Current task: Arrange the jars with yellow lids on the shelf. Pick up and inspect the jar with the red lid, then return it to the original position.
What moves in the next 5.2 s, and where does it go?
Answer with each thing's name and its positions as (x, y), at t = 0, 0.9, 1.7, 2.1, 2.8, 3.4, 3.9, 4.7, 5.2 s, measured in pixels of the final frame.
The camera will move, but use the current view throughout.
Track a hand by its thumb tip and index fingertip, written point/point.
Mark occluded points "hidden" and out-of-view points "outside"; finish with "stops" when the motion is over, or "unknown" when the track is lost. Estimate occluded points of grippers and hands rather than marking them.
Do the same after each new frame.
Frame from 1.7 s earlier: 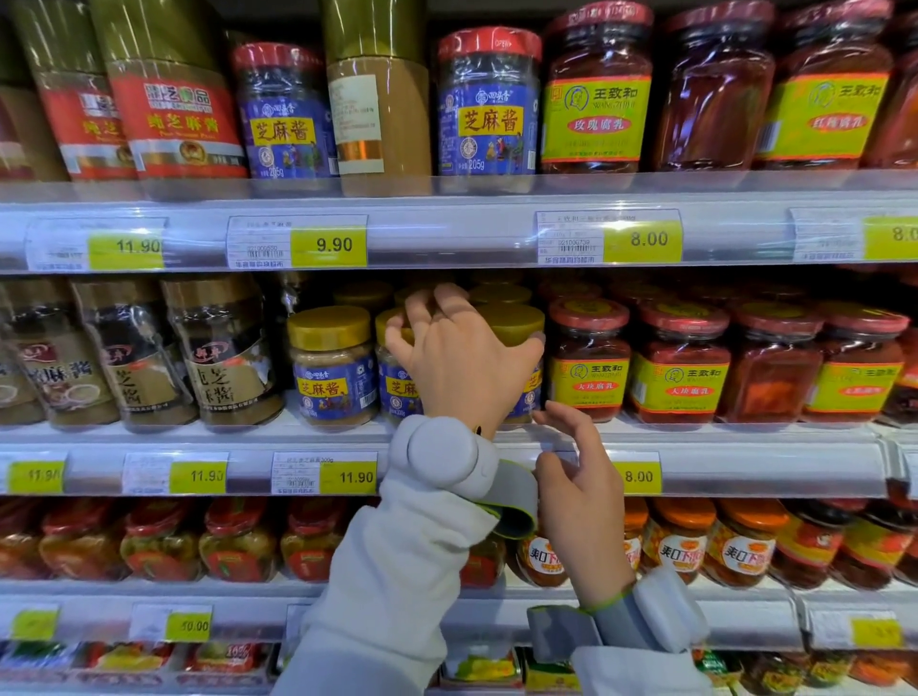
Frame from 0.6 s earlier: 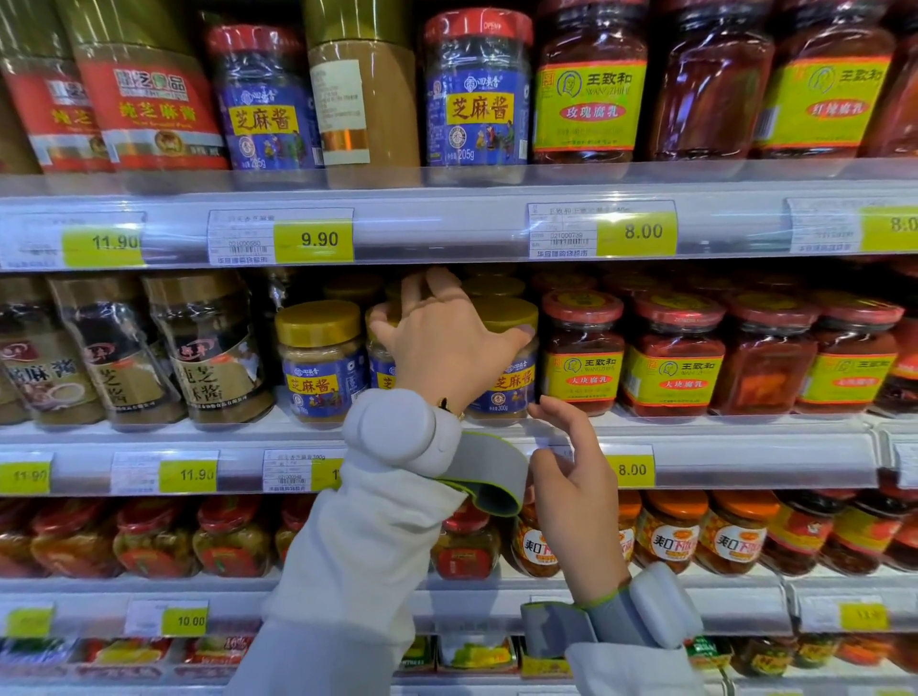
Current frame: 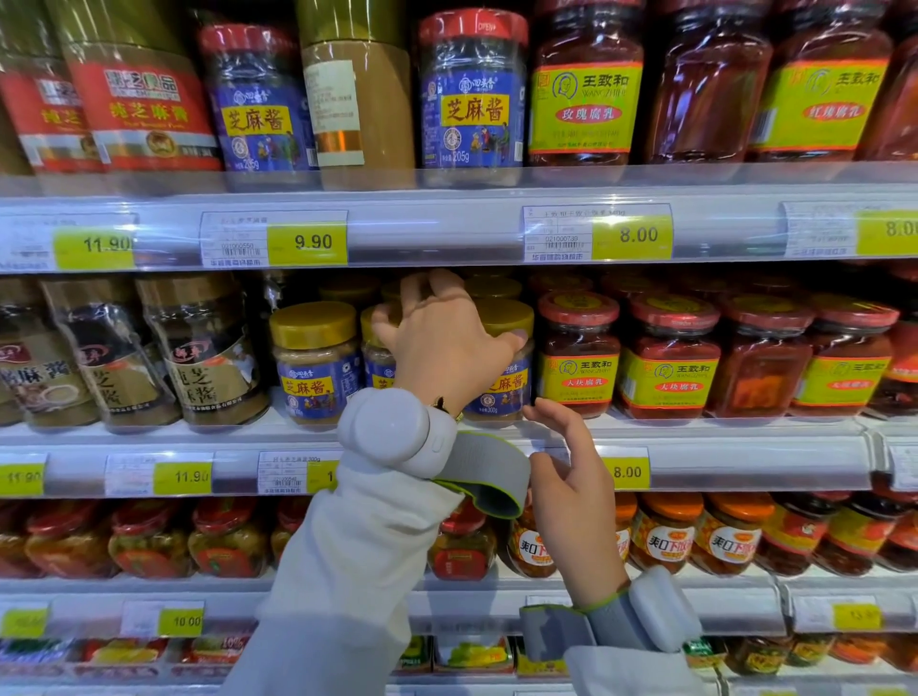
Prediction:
red-lidded jar of fermented bean curd: (759, 359) (759, 359) (759, 359) (759, 359) (759, 359) (759, 359) (746, 354) (740, 353) (797, 381)
left hand: (523, 325)/(455, 283) (522, 318)/(454, 280) (525, 325)/(451, 283) (525, 325)/(462, 281) (608, 438)/(609, 417) (759, 394)/(749, 363) (748, 373)/(734, 344) (745, 405)/(722, 360) (784, 439)/(741, 343)
right hand: (535, 457)/(529, 403) (536, 458)/(527, 400) (535, 455)/(528, 398) (556, 437)/(546, 386) (630, 424)/(613, 411) (832, 341)/(813, 327) (757, 329)/(765, 349) (737, 328)/(732, 313) (808, 332)/(819, 306)

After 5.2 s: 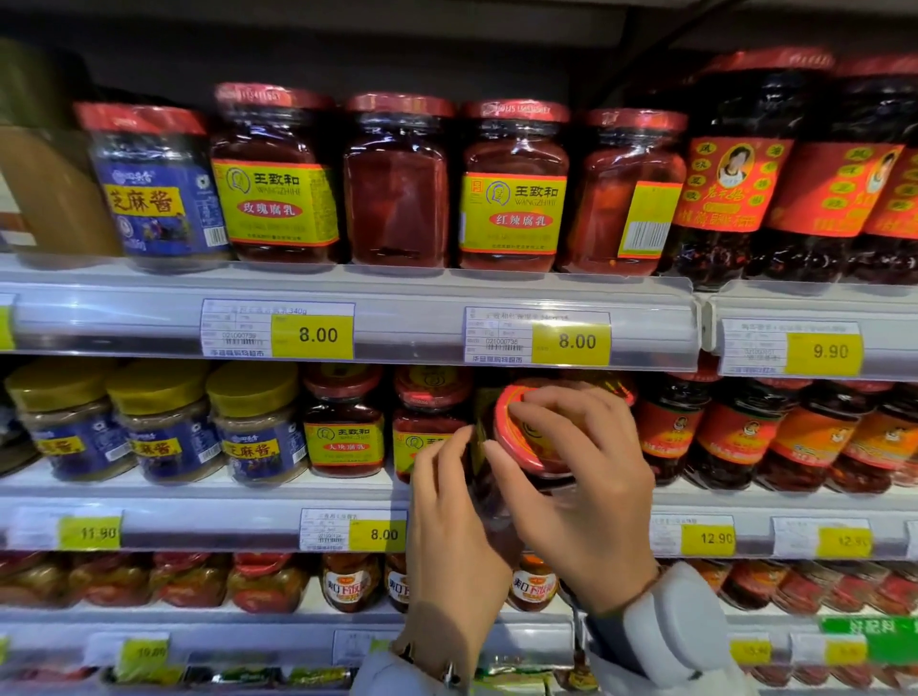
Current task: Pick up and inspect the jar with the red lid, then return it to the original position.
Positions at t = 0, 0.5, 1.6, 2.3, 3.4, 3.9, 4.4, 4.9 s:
red-lidded jar of fermented bean curd: (534, 459) (499, 481) (491, 454) (521, 451) (553, 466) (536, 445) (513, 426) (512, 430)
left hand: (516, 515)/(481, 421) (542, 528)/(492, 456) (514, 457)/(464, 393) (513, 432)/(495, 393) (501, 404)/(529, 398) (495, 460)/(493, 398) (469, 469)/(477, 389) (491, 463)/(478, 406)
right hand: (495, 431)/(514, 404) (468, 481)/(491, 396) (456, 495)/(524, 394) (555, 486)/(562, 411) (525, 440)/(565, 374) (492, 426)/(543, 379) (471, 415)/(514, 365) (502, 406)/(524, 393)

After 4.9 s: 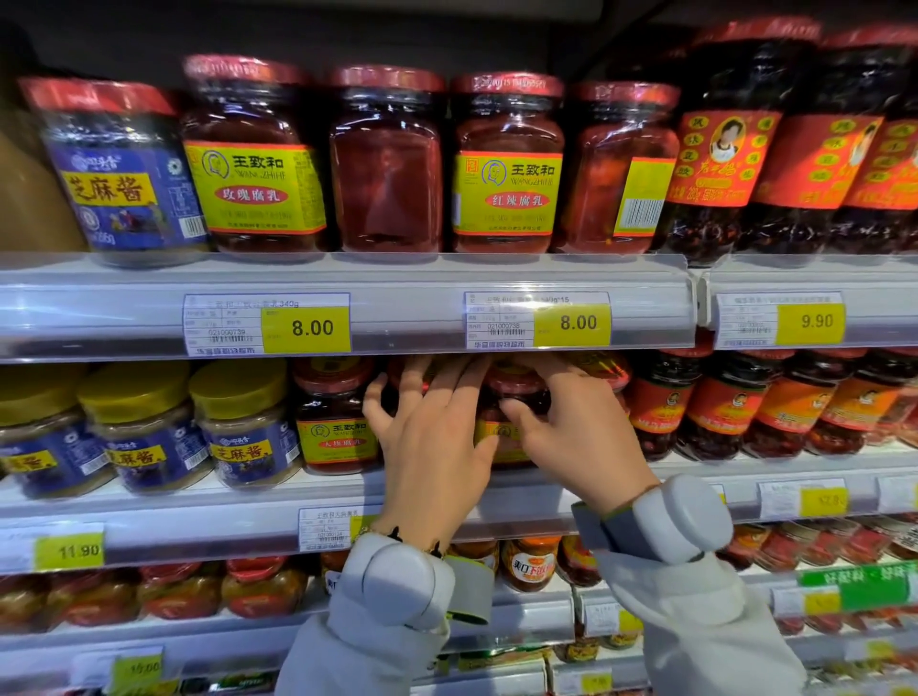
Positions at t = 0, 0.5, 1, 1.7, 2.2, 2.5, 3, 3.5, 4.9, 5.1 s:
red-lidded jar of spicy bean curd: (621, 169) (621, 169) (621, 169) (621, 169) (621, 169) (621, 169) (617, 183) (607, 190) (651, 125) (636, 103)
left hand: (490, 450)/(474, 394) (458, 438)/(447, 347) (416, 460)/(419, 368) (418, 365)/(446, 333) (349, 225)/(384, 198) (414, 174)/(456, 140) (617, 94)/outside (592, 127)/(575, 19) unknown
right hand: (500, 393)/(520, 378) (536, 409)/(519, 356) (541, 429)/(536, 374) (486, 401)/(452, 381) (484, 266)/(454, 257) (583, 160)/(559, 156) (601, 101)/(618, 96) (556, 102)/(565, 56) outside/(649, 2) outside

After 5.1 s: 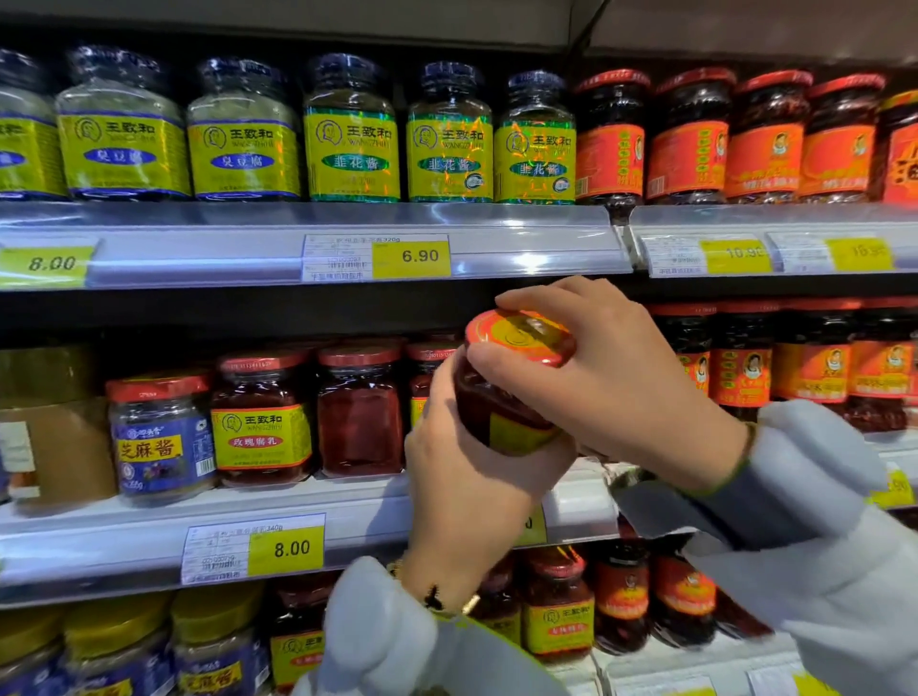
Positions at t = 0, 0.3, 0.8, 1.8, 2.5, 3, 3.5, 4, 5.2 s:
red-lidded jar of spicy bean curd: (514, 385) (542, 441) (527, 433) (562, 394) (530, 395) (523, 400) stops
left hand: (572, 439)/(501, 343) (539, 480)/(563, 407) (529, 407)/(554, 385) (589, 407)/(521, 334) (462, 395)/(479, 343) (419, 407)/(445, 349) (410, 410)/(386, 343) (409, 431)/(356, 347) (405, 434)/(357, 352)
right hand: (466, 351)/(478, 296) (493, 379)/(466, 335) (506, 365)/(487, 333) (525, 330)/(528, 322) (489, 361)/(510, 338) (485, 353)/(505, 347) (497, 384)/(500, 344) (501, 377)/(516, 348) (516, 352)/(513, 344)

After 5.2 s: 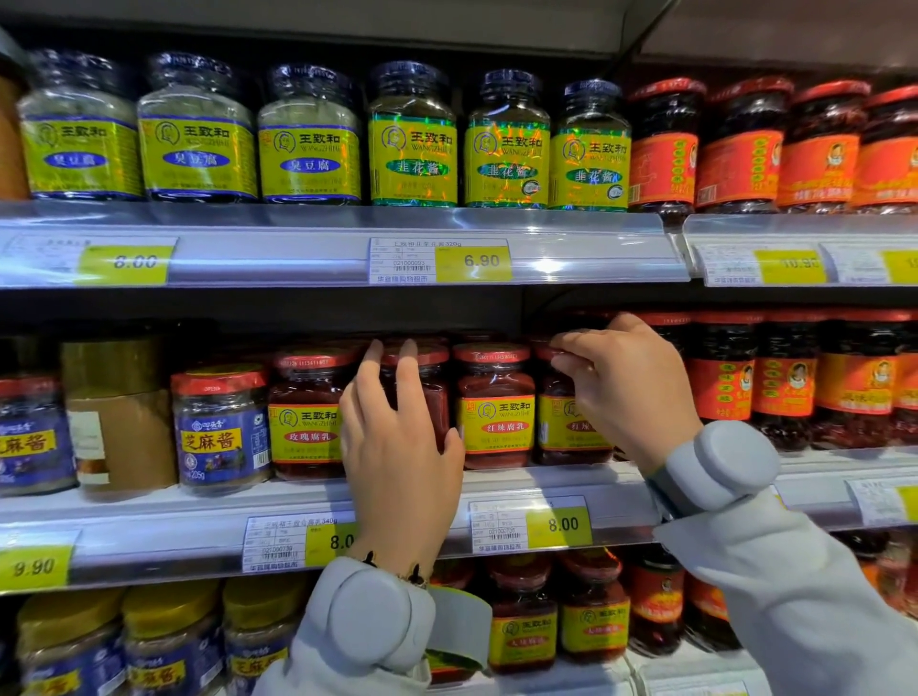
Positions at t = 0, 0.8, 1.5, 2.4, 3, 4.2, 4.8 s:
red-lidded jar of rose bean curd: (419, 402) (402, 406) (411, 405) (403, 433) (424, 405) (406, 410) (408, 414)
left hand: (450, 434)/(409, 352) (406, 467)/(365, 388) (446, 448)/(363, 364) (394, 494)/(367, 373) (377, 402)/(421, 382) (439, 455)/(356, 381) (421, 432)/(368, 384)
right hand: (563, 356)/(558, 347) (409, 379)/(421, 364) (414, 383)/(418, 360) (379, 360)/(352, 331) (395, 324)/(383, 314) (364, 368)/(381, 346) (363, 357)/(386, 349)

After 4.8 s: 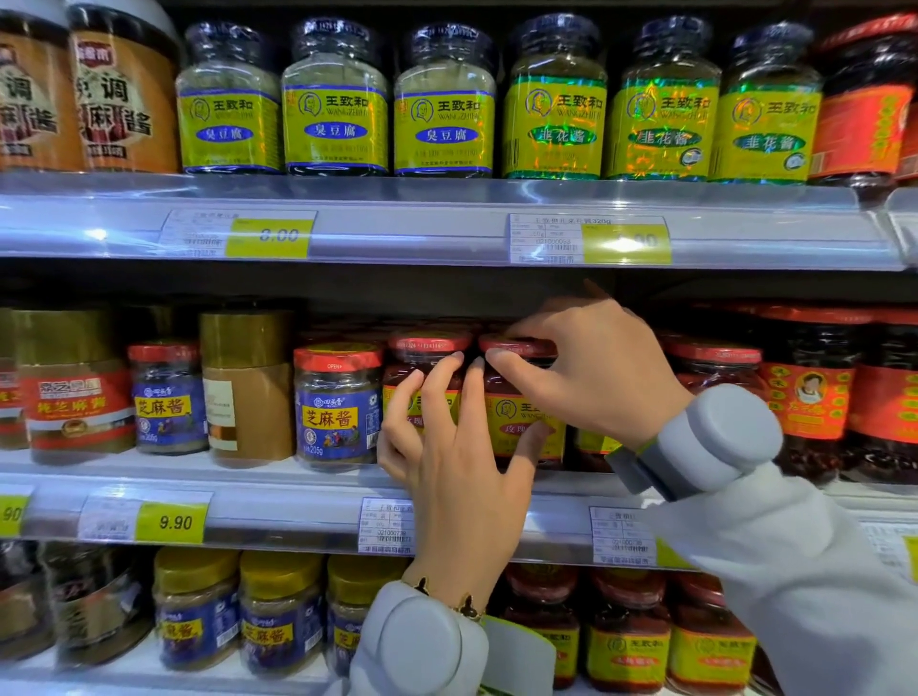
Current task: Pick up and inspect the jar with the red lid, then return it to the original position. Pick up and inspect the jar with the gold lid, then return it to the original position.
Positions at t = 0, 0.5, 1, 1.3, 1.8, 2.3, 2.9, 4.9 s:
tall gold-lidded jar of sesame paste: (248, 386) (248, 386) (248, 386) (248, 386) (248, 386) (244, 381) (254, 387) outside
left hand: (537, 425)/(480, 371) (513, 456)/(477, 372) (505, 463)/(470, 389) (435, 476)/(404, 411) (186, 439)/(185, 377) (220, 419)/(196, 349) (234, 429)/(199, 356) unknown
right hand: (487, 342)/(501, 335) (520, 385)/(512, 339) (520, 462)/(505, 423) (477, 489)/(465, 468) (223, 456)/(232, 439) (226, 375)/(266, 324) (191, 332)/(264, 296) outside

